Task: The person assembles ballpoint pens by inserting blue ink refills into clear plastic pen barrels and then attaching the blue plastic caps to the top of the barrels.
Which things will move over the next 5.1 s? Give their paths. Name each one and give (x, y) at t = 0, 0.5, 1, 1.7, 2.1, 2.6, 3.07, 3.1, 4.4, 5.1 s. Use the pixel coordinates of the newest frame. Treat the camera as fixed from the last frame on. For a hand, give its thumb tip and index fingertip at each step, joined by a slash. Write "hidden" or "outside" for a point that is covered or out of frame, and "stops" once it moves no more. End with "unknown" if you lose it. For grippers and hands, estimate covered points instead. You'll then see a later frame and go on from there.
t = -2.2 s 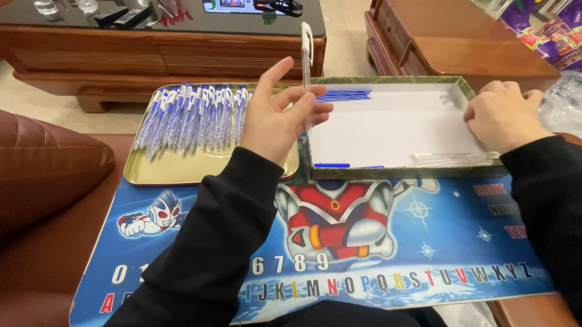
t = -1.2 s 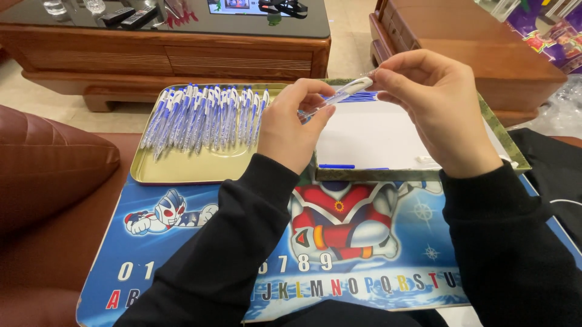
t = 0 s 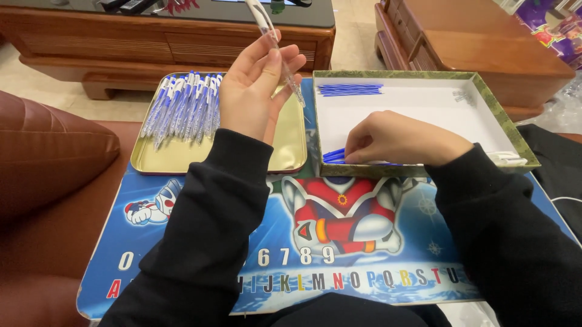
clear pen barrel with white clip: (277, 50) (280, 55) (295, 53) (331, 81) (328, 81) (318, 77) (313, 77) (314, 77) (324, 90) (325, 92)
blue pen cap: (336, 154) (339, 157) (350, 110) (398, 60) (403, 60) (376, 162) stops
blue ink refill: hidden hidden hidden hidden hidden hidden hidden hidden (418, 34) (318, 96)
left hand: (279, 55)/(280, 35) (285, 60)/(282, 43) (300, 68)/(293, 53) (327, 91)/(329, 80) (319, 90)/(324, 81) (317, 85)/(315, 70) (310, 86)/(309, 70) (311, 86)/(309, 71) (326, 97)/(320, 89) (326, 98)/(320, 87)
right hand: (347, 162)/(351, 165) (341, 153)/(342, 155) (355, 112)/(350, 119) (400, 56)/(393, 60) (405, 60)/(399, 58) (365, 128)/(366, 129) (348, 99)/(352, 96) (348, 99)/(352, 96) (422, 32)/(423, 30) (348, 161)/(340, 161)

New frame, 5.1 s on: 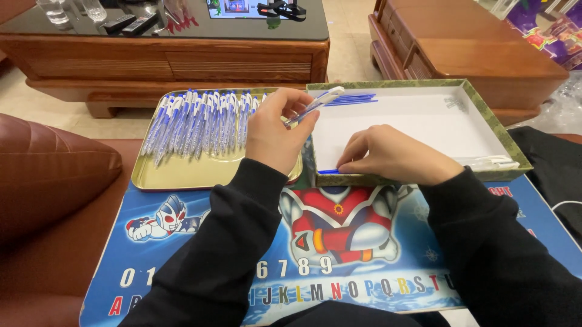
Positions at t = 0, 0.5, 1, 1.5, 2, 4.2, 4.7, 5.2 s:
clear pen barrel with white clip: (314, 105) (316, 113) (321, 115) (318, 123) (317, 125) (309, 106) (311, 109) (327, 114)
blue ink refill: (307, 110) (308, 118) (312, 121) (308, 128) (308, 129) hidden hidden hidden
blue pen cap: (333, 171) (334, 168) (335, 127) (367, 106) (364, 109) (333, 91) (337, 94) (361, 106)
left hand: (315, 112)/(308, 101) (319, 119)/(311, 109) (325, 122)/(321, 107) (323, 127)/(322, 115) (322, 128)/(324, 115) (314, 110)/(311, 99) (317, 111)/(313, 102) (337, 119)/(330, 107)
right hand: (339, 170)/(332, 170) (343, 165)/(335, 163) (346, 111)/(339, 112) (358, 101)/(367, 84) (347, 112)/(352, 96) unknown

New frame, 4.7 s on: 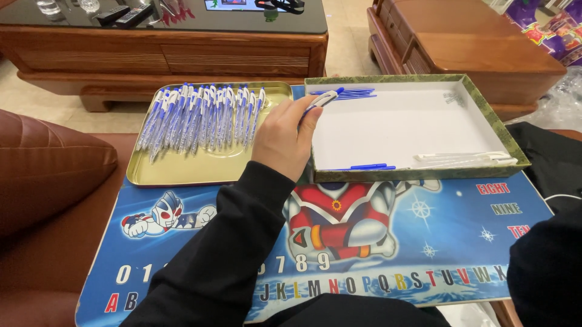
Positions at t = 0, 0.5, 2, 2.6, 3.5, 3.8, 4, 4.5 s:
clear pen barrel with white clip: (313, 106) (329, 112) (169, 104) hidden hidden hidden hidden hidden
blue pen cap: (339, 91) (364, 104) hidden hidden hidden hidden hidden hidden
clear pen barrel with white clip: hidden hidden hidden (457, 164) (442, 158) (433, 151) (426, 125) (354, 101)
left hand: (318, 109)/(315, 99) (340, 117)/(333, 105) (180, 108)/(173, 107) (330, 129)/(331, 130) (351, 140)/(355, 141) (352, 147)/(358, 148) (368, 143)/(365, 142) (361, 93)/(358, 109)

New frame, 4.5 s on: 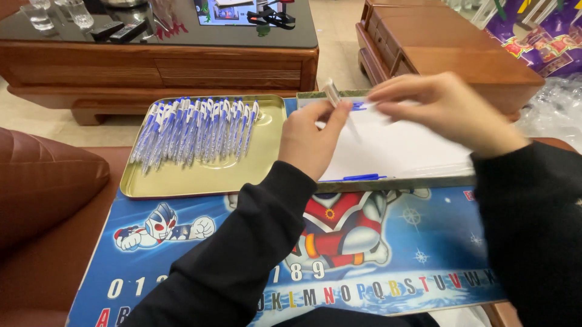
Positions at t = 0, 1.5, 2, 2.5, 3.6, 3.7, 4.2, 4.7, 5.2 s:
clear pen barrel with white clip: (342, 111) (345, 115) (350, 114) (349, 115) (353, 119) (352, 120) (357, 117) (351, 115) (343, 117)
small metal spring: hidden hidden hidden hidden hidden hidden (480, 99) (385, 95) (372, 100)
left hand: (348, 103)/(346, 118) (355, 116)/(350, 129) (356, 118)/(357, 111) (354, 120)/(355, 108) (358, 126)/(358, 110) (358, 126)/(358, 109) (363, 126)/(362, 104) (352, 121)/(356, 107) (344, 123)/(347, 109)
right hand: (384, 111)/(372, 104) (440, 112)/(442, 118) (468, 111)/(464, 111) (453, 113)/(452, 114) (463, 120)/(462, 131) (454, 134)/(454, 142) (479, 89)/(479, 91) (392, 89)/(385, 88) (376, 93)/(371, 93)

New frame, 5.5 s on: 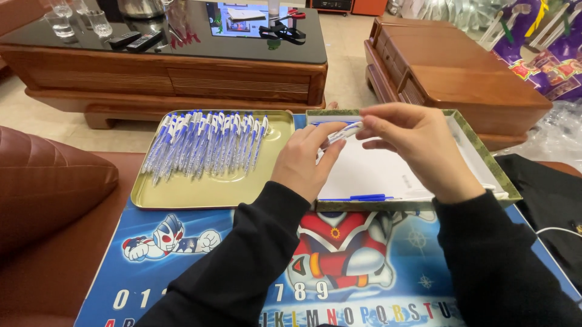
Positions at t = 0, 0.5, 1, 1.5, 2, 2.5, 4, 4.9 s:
clear pen barrel with white clip: (335, 138) (326, 134) (326, 136) (320, 131) (315, 132) (320, 143) (318, 137) (273, 102)
blue ink refill: hidden hidden hidden hidden (363, 96) (388, 112) (373, 98) (279, 111)
left hand: (340, 142)/(343, 127) (332, 139)/(333, 125) (331, 139)/(332, 127) (325, 135)/(326, 122) (321, 135)/(325, 116) (336, 142)/(329, 134) (332, 134)/(332, 126) (265, 90)/(262, 86)
right hand: (366, 117)/(358, 117) (355, 133)/(357, 131) (358, 131)/(355, 125) (357, 132)/(360, 126) (369, 111)/(358, 97) (389, 104)/(380, 100) (381, 87)/(401, 77) (320, 196)/(318, 187)

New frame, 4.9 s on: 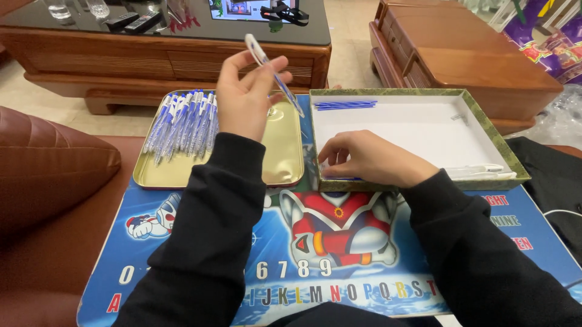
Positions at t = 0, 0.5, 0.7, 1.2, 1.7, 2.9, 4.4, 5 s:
blue pen cap: hidden hidden hidden (343, 170) (385, 96) (399, 73) (359, 85) hidden
clear pen barrel with white clip: (275, 75) (293, 91) (293, 93) (326, 134) (328, 100) (353, 88) (335, 100) (249, 107)
blue ink refill: (281, 85) (298, 102) (296, 104) hidden hidden hidden hidden hidden
left hand: (266, 62)/(263, 58) (291, 79)/(285, 72) (292, 81)/(287, 72) (328, 142)/(330, 126) (329, 107)/(332, 94) (351, 93)/(364, 74) (338, 106)/(337, 95) (261, 109)/(246, 98)
right hand: (322, 174)/(321, 166) (336, 183)/(334, 185) (344, 187)/(343, 188) (342, 173)/(345, 170) (384, 101)/(377, 91) (419, 67)/(404, 66) (401, 93)/(370, 83) (450, 79)/(420, 87)

